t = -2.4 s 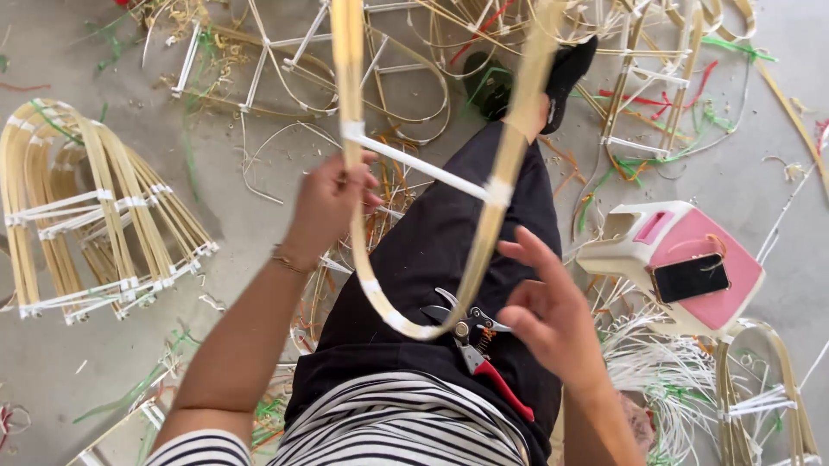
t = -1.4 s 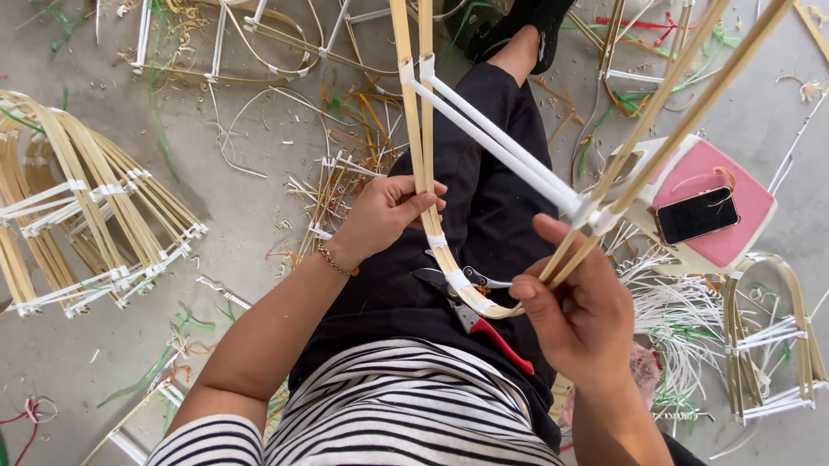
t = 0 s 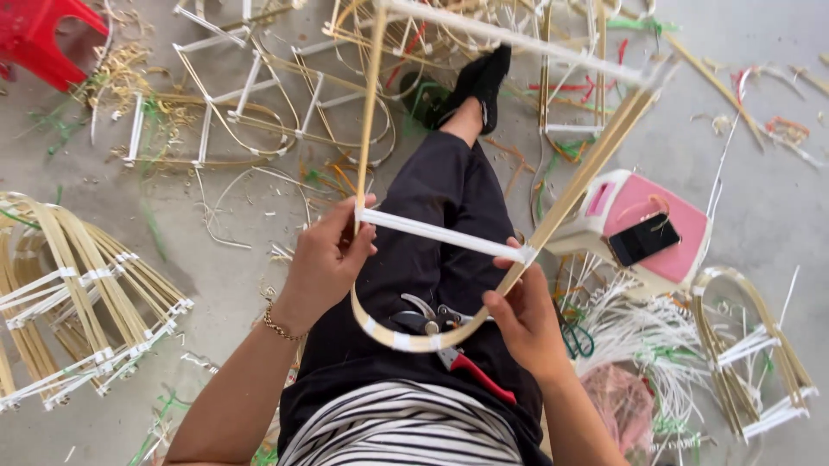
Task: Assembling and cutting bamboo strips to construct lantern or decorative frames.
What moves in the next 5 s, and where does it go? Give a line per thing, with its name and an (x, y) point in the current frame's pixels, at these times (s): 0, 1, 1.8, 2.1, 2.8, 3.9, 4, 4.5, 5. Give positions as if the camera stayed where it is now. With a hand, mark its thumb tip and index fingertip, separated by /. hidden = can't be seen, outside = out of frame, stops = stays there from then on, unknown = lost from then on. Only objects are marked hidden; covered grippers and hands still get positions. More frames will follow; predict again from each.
U-shaped bamboo frame with white crossbars: (447, 214) (432, 276) (419, 248) (301, 322) (284, 336) (294, 312) (295, 310) (321, 407) (354, 419)
red-handled pruning shears: (447, 343) (447, 343) (447, 343) (447, 343) (447, 343) (447, 343) (447, 343) (504, 318) (485, 333)
left hand: (370, 226)/(369, 195) (275, 179)/(324, 130) (317, 183)/(329, 127) (438, 349)/(454, 305) (445, 385)/(436, 364) (408, 292)/(436, 256) (393, 267)/(420, 232) (410, 270)/(410, 245) (427, 307)/(428, 288)
right hand: (489, 296)/(504, 255) (501, 316)/(515, 258) (567, 285)/(533, 232) (520, 308)/(473, 326) (469, 372)/(486, 408) (459, 373)/(459, 301) (453, 366)/(467, 294) (500, 389)/(477, 332) (493, 401)/(481, 325)

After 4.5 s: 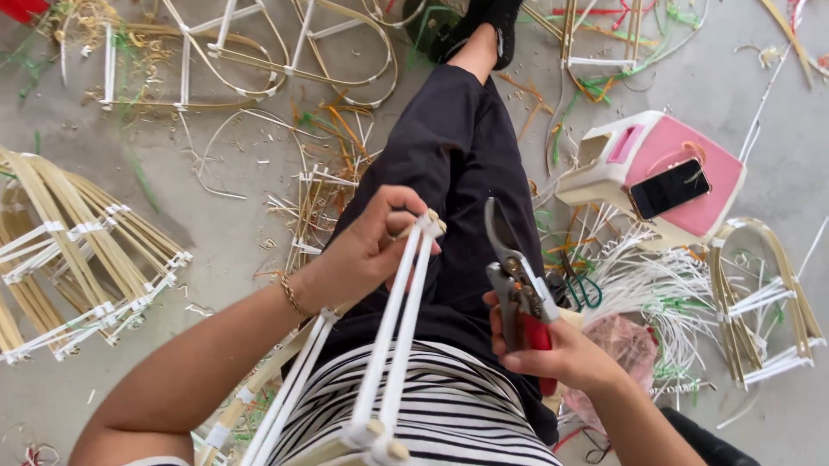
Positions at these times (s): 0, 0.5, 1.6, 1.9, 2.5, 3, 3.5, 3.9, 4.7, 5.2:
U-shaped bamboo frame with white crossbars: (324, 382) (358, 392) (362, 397) (363, 389) (358, 398) (358, 398) (354, 390) (354, 376) (334, 341) (352, 361)
red-handled pruning shears: (521, 291) (502, 305) (500, 310) (502, 304) (502, 311) (503, 310) (489, 303) (504, 278) (546, 230) (498, 290)
left hand: (420, 238)/(421, 210) (438, 278)/(440, 257) (447, 275)/(451, 254) (444, 277)/(453, 249) (443, 285)/(455, 290) (441, 287)/(453, 294) (434, 285)/(448, 288) (434, 255)/(454, 255) (469, 295)/(469, 299) (447, 238)/(451, 232)
right hand: (511, 362)/(490, 300) (504, 372)/(494, 293) (496, 374)/(488, 295) (498, 361)/(497, 280) (517, 360)/(503, 277) (517, 358)/(501, 276) (499, 339)/(494, 287) (500, 316)/(503, 276) (509, 276)/(499, 243) (527, 314)/(524, 261)

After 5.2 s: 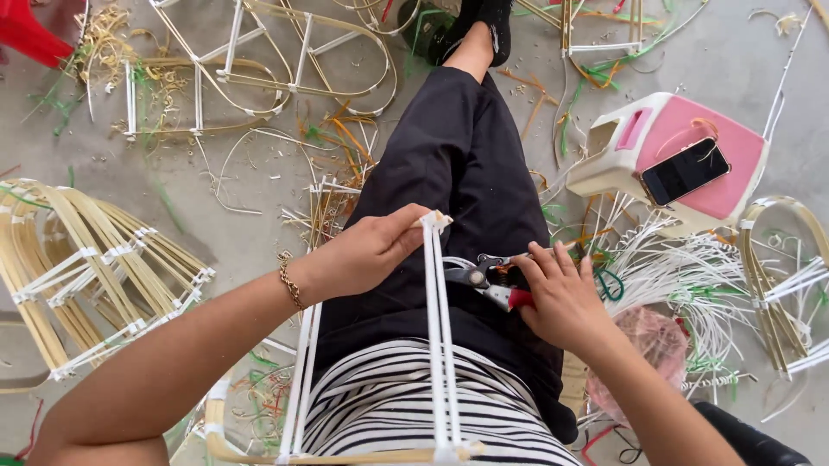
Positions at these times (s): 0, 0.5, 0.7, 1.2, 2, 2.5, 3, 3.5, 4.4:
U-shaped bamboo frame with white crossbars: (343, 362) (356, 297) (289, 311) (277, 323) (288, 296) (314, 329) (346, 371) (354, 366) (323, 196)
red-handled pruning shears: (492, 281) (472, 285) (452, 283) (452, 283) (452, 283) (511, 281) (494, 292) (493, 294) (446, 288)
left hand: (427, 233)/(434, 227) (391, 184)/(407, 178) (423, 286)/(433, 260) (422, 339)/(424, 324) (430, 277)/(435, 236) (394, 187)/(423, 153) (433, 251)/(451, 252) (440, 262)/(456, 262) (160, 116)/(169, 115)
right hand: (530, 302)/(521, 249) (502, 310)/(504, 255) (497, 270)/(484, 265) (471, 319)/(453, 311) (479, 315)/(482, 249) (508, 341)/(502, 303) (497, 348)/(494, 266) (505, 349)/(489, 273) (404, 269)/(412, 204)

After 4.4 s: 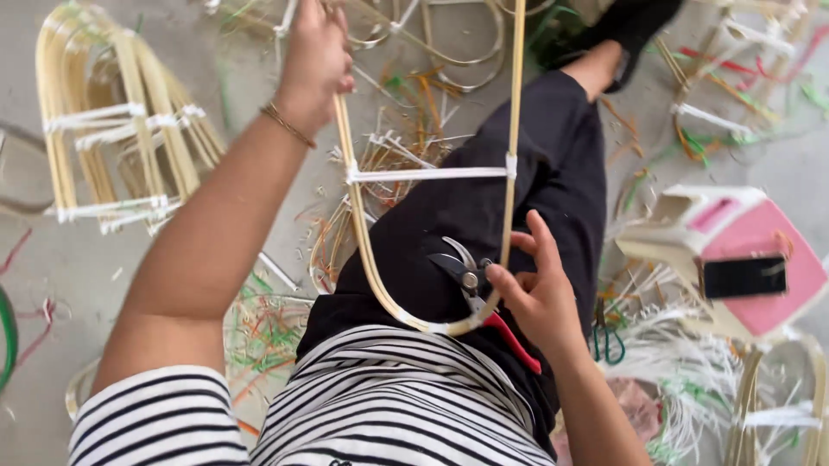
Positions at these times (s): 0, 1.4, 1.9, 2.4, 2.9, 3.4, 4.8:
U-shaped bamboo frame with white crossbars: hidden (575, 78) (588, 138) (649, 161) (558, 170) (564, 175) (598, 224)
orange tie string: hidden (473, 173) (474, 209) (476, 284) (476, 284) (476, 284) hidden
left hand: (337, 12)/(342, 15) (462, 159)/(475, 129) (466, 180)/(467, 134) (440, 158)/(446, 110) (493, 161)/(506, 166) (480, 132)/(495, 89) (473, 187)/(494, 153)
right hand: (491, 272)/(528, 216) (607, 219)/(708, 167) (600, 244)/(607, 212) (649, 295)/(684, 246) (598, 321)/(658, 268) (559, 310)/(581, 268) (698, 302)/(700, 259)

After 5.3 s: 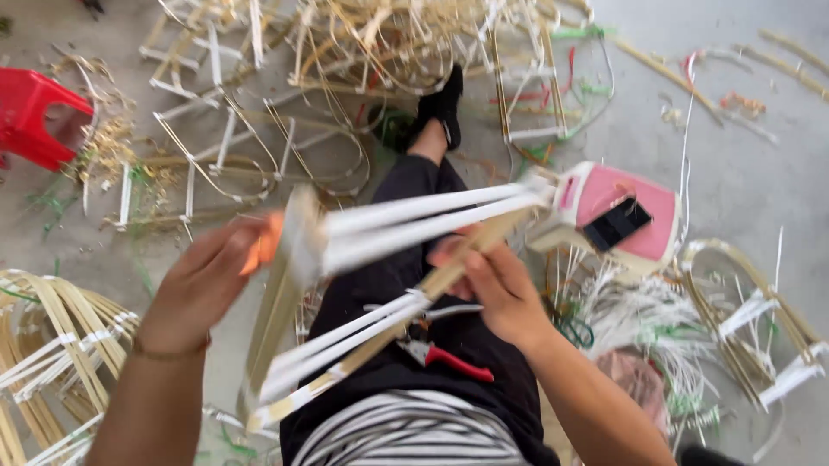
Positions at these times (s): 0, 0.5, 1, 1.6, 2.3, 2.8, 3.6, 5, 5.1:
U-shaped bamboo frame with white crossbars: (369, 291) (350, 376) (311, 431) (338, 462) (311, 459) (335, 294) (365, 84) hidden hidden
U-shaped bamboo frame with white crossbars: hidden hidden hidden hidden hidden hidden (328, 330) (380, 233) (374, 227)
red-handled pruning shears: (434, 343) (434, 343) (474, 320) (444, 347) (445, 328) (416, 371) stops
left hand: (248, 248)/(293, 228) (386, 254)/(406, 247) (374, 288)/(396, 280) (392, 320)/(409, 324) (388, 323)/(402, 325) unknown
right hand: (472, 256)/(450, 244) (439, 378)/(432, 311) (476, 387)/(457, 340) (464, 408)/(444, 326) (456, 373)/(452, 354) (403, 340)/(393, 285) (482, 287)/(474, 272) (432, 273)/(425, 249) (429, 273)/(427, 235)

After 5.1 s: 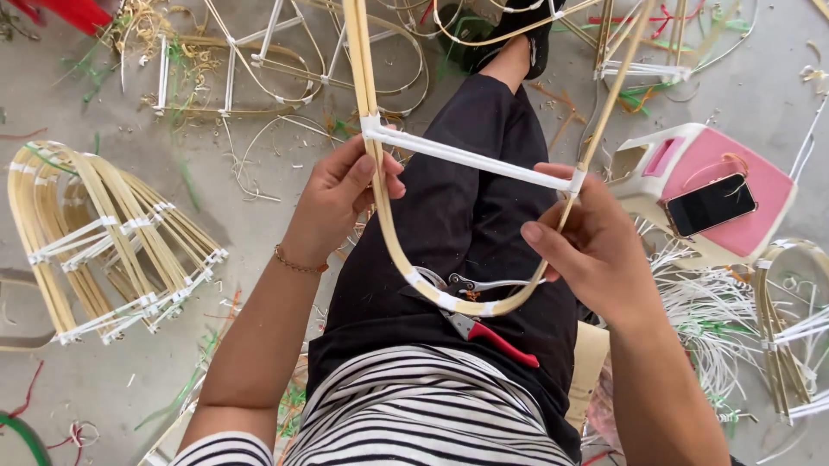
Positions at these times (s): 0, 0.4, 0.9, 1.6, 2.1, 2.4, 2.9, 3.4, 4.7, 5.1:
U-shaped bamboo frame with white crossbars: (473, 155) (456, 169) (499, 157) (550, 195) (549, 156) (564, 204) (418, 190) (468, 172) (522, 145) (508, 141)
dark gray sandpaper piece: (582, 307) (582, 307) (582, 307) (582, 307) (582, 307) (582, 307) (563, 320) (678, 265) (425, 225) (504, 216)
left hand: (369, 159)/(391, 141) (362, 157)/(390, 129) (368, 177)/(384, 147) (438, 295)/(433, 238) (469, 259)/(487, 226) (495, 282)/(514, 270) (412, 278)/(431, 267) (441, 266)/(462, 257) (425, 260)/(443, 232) (399, 252)/(421, 226)
right hand: (529, 229)/(536, 180) (519, 273)/(533, 192) (578, 199)/(594, 149) (576, 195)/(569, 188) (607, 185)/(609, 151) (635, 256)/(635, 233) (575, 341)/(592, 337) (707, 324)/(705, 313) (465, 185)/(483, 159) (514, 201)/(509, 164)

